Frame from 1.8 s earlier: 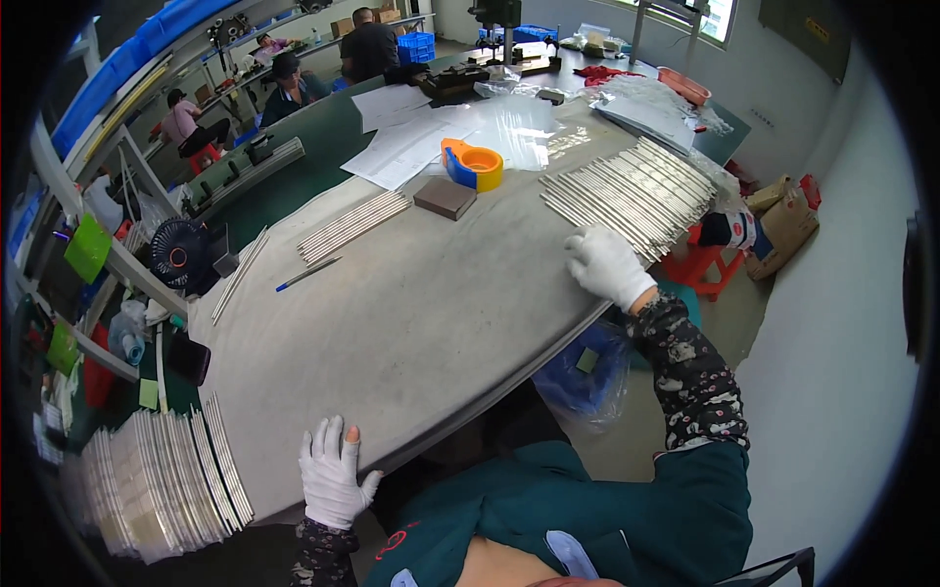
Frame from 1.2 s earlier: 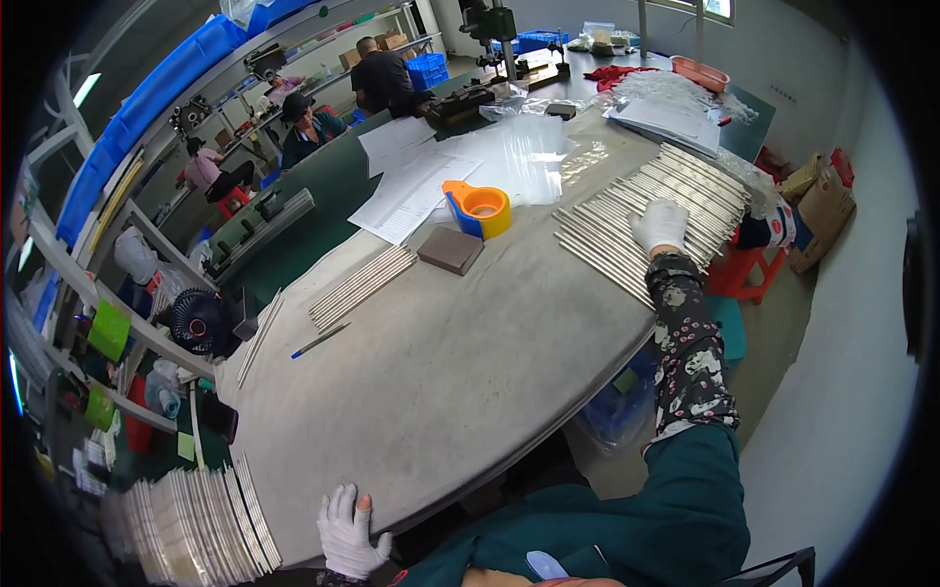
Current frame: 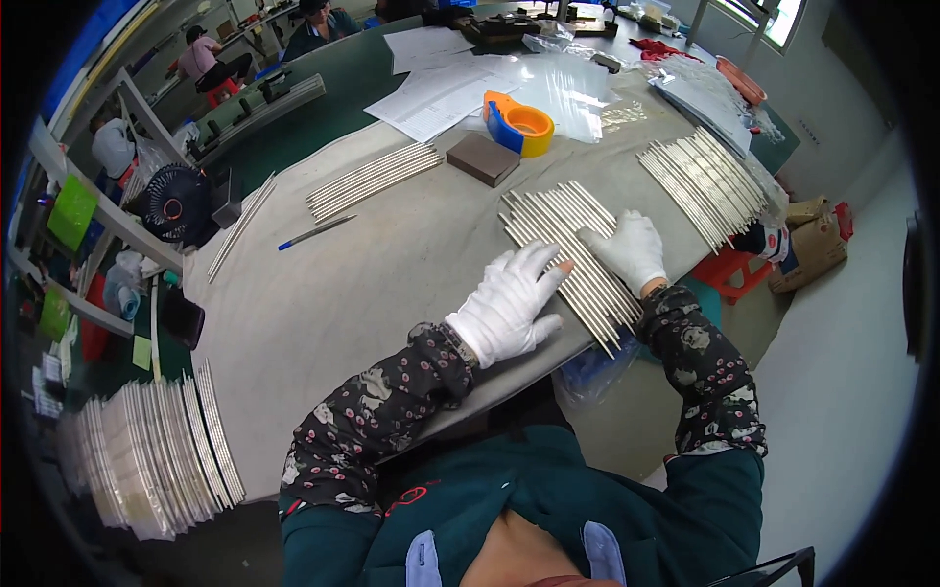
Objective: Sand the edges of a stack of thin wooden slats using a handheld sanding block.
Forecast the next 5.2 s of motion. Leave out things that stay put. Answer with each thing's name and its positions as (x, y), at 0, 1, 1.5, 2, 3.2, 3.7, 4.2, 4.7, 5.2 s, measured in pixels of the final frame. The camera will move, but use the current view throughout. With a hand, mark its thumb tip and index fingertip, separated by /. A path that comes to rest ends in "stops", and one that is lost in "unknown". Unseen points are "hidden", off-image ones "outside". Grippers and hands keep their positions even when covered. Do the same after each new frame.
batch of thin shiny rods: (573, 261) (457, 370) (479, 359) (493, 347) (503, 347) (499, 351) (506, 350) (495, 351) (501, 344)
left hand: (552, 322)/(567, 265) (517, 373)/(529, 307) (518, 389)/(541, 327) (576, 336)/(588, 277) (517, 354)/(546, 296) (522, 325)/(550, 275) (488, 342)/(506, 262) (478, 392)/(499, 328) (442, 338)/(445, 266)
right hand: (580, 235)/(620, 229) (546, 291)/(548, 260) (567, 309)/(565, 259) (596, 301)/(593, 267) (592, 457)/(588, 458) (565, 446)/(556, 442) (558, 469)/(542, 456) (537, 491)/(523, 482) (522, 496)/(509, 488)

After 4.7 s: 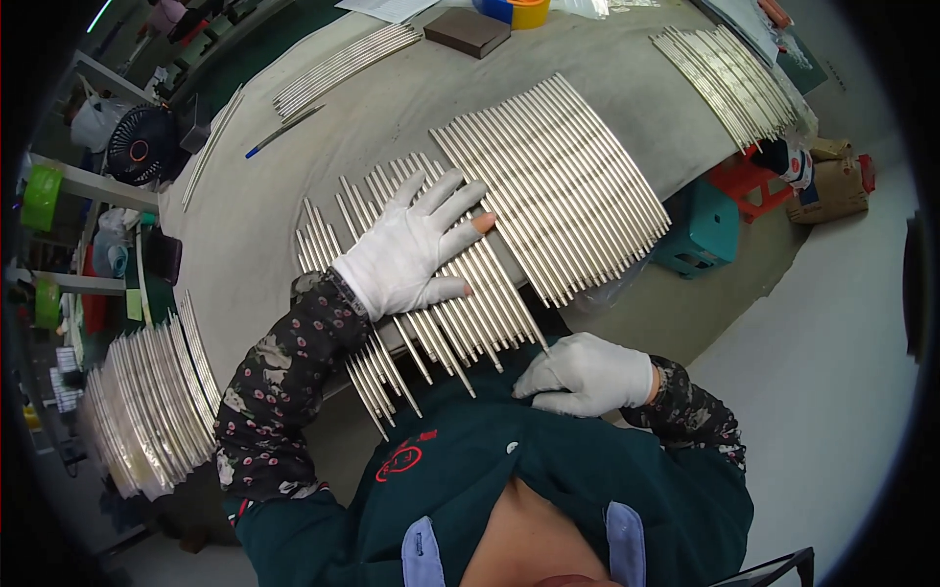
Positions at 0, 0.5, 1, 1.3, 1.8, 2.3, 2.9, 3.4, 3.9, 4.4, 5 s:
batch of thin shiny rods: (485, 242) (489, 232) (472, 240) (482, 230) (492, 218) (488, 222) (481, 225) (480, 226) (478, 221) (464, 250) (463, 245)
left hand: (467, 290)/(487, 215) (419, 228)/(419, 147) (376, 354)/(397, 265) (452, 302)/(472, 214) (392, 193)/(383, 142) (383, 200)/(371, 142) (402, 249)/(411, 178) (397, 257)/(404, 193) (405, 268)/(410, 198) (412, 286)/(418, 220) unknown
right hand: (535, 408)/(521, 396) (519, 414)/(504, 404) (497, 419)/(475, 402) (478, 439)/(452, 424) (439, 409)/(399, 380) (492, 382)/(468, 354) (489, 400)/(463, 371) (520, 399)/(490, 376) (527, 52)/(519, 28) (459, 49)/(479, 6) (455, 60)/(475, 18)

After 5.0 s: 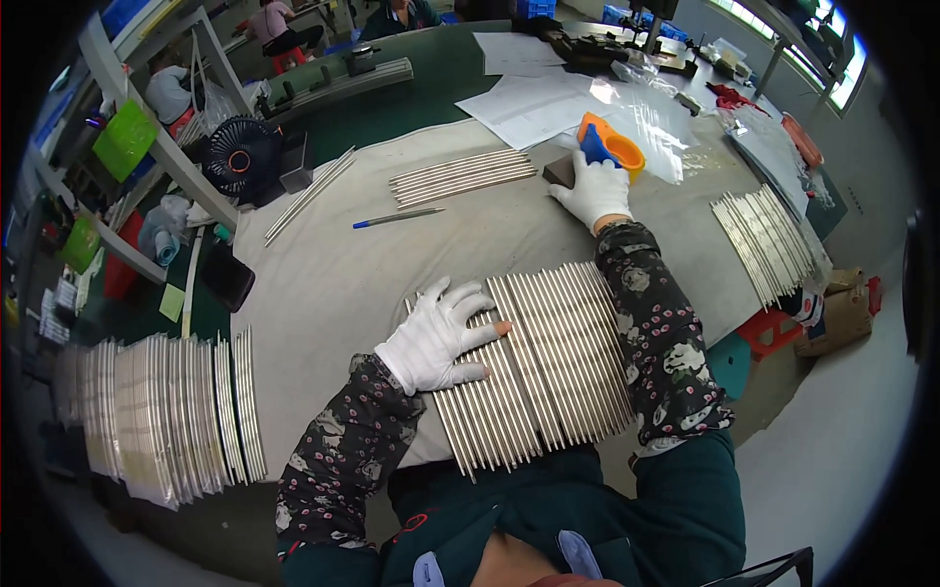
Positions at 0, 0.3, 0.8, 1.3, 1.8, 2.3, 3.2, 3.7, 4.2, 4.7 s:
batch of thin shiny rods: (537, 365) (537, 363) (550, 350) stops
brown sanding block: (567, 173) (572, 189) (627, 368) (585, 444) (569, 427) (591, 450) (584, 458) (569, 442) (562, 429) (540, 407)
right hand: (552, 194)/(576, 159) (573, 208)/(590, 156) (623, 393)/(635, 342) (566, 477)/(575, 433) (555, 457)/(558, 414) (575, 485)/(580, 442) (574, 492)/(570, 452) (554, 468)/(555, 426) (555, 466)/(554, 425) (534, 446)/(533, 405)

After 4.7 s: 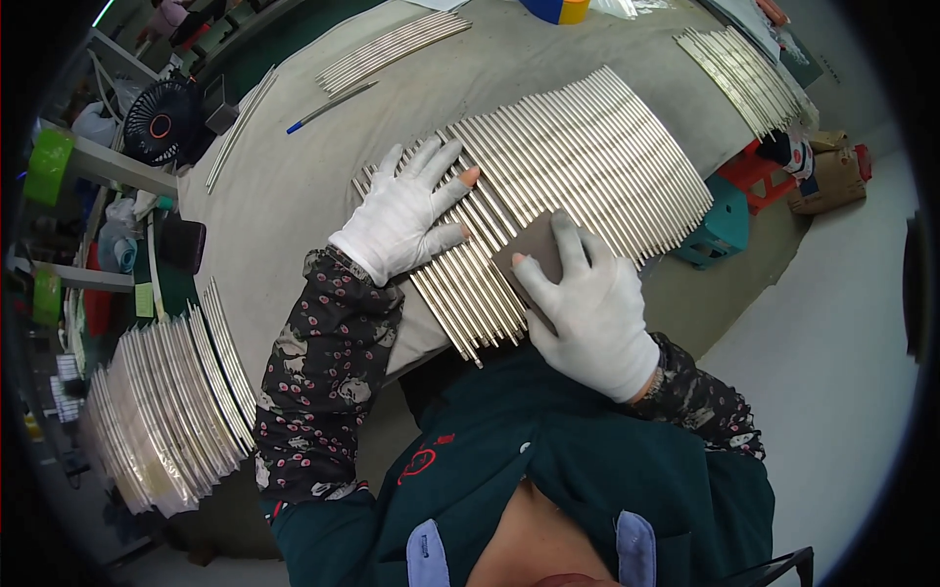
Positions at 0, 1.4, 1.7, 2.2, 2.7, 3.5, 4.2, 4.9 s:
brown sanding block: (538, 264) (588, 284) (589, 286) (621, 299) (602, 302) (597, 291) (639, 315) (635, 304)
left hand: (472, 237)/(484, 166) (495, 259)/(509, 187) (494, 257)/(507, 187) (505, 259)/(523, 178) (501, 264)/(517, 194) (503, 264)/(521, 191) (521, 267)/(541, 191) (513, 266)/(530, 191)
right hand: (543, 315)/(528, 265) (579, 318)/(568, 268) (588, 326)/(576, 277) (615, 346)/(611, 289) (591, 340)/(581, 282) (596, 333)/(585, 280) (635, 359)/(631, 308) (627, 350)/(627, 295)

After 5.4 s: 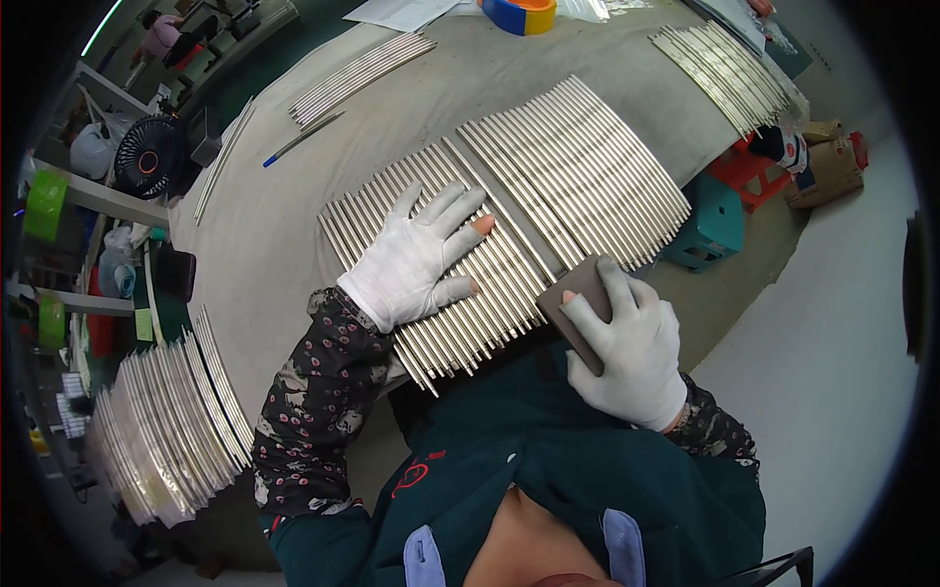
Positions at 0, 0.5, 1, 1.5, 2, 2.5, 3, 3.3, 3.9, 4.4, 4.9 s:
batch of thin shiny rods: (504, 223) (503, 224) (517, 224) (513, 224) (520, 214) stops
brown sanding block: (582, 308) (565, 280) (630, 304) (670, 295) (692, 267) (701, 253) (678, 248) (685, 239) (704, 249) (691, 235) (678, 221)
right hand: (576, 349)/(565, 293) (570, 328)/(557, 274) (626, 349)/(628, 297) (662, 334)/(666, 284) (682, 303)/(687, 257) (694, 289)/(693, 242) (694, 266)/(700, 220) (695, 258)/(699, 214) (700, 283)/(705, 236) unknown

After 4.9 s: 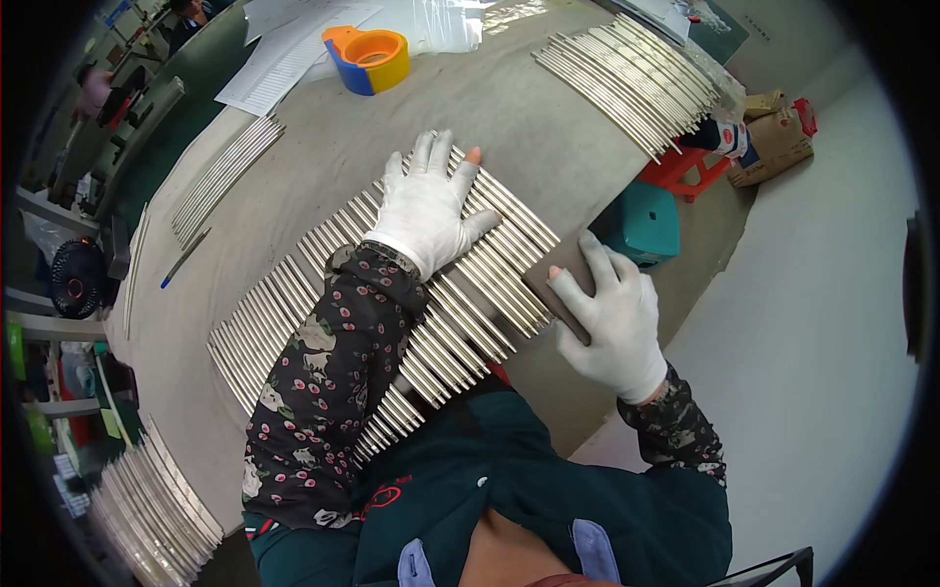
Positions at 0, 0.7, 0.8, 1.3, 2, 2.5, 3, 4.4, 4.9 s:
brown sanding block: (564, 283) (610, 314) (608, 296) (578, 281) (598, 306) (562, 278) (556, 271) (563, 305) (577, 331)
right hand: (572, 318)/(559, 273) (613, 352)/(600, 308) (610, 340)/(600, 293) (579, 312)/(566, 266) (606, 346)/(591, 301) (573, 317)/(558, 270) (573, 314)/(558, 271) (569, 342)/(553, 302) (578, 372)/(571, 325)

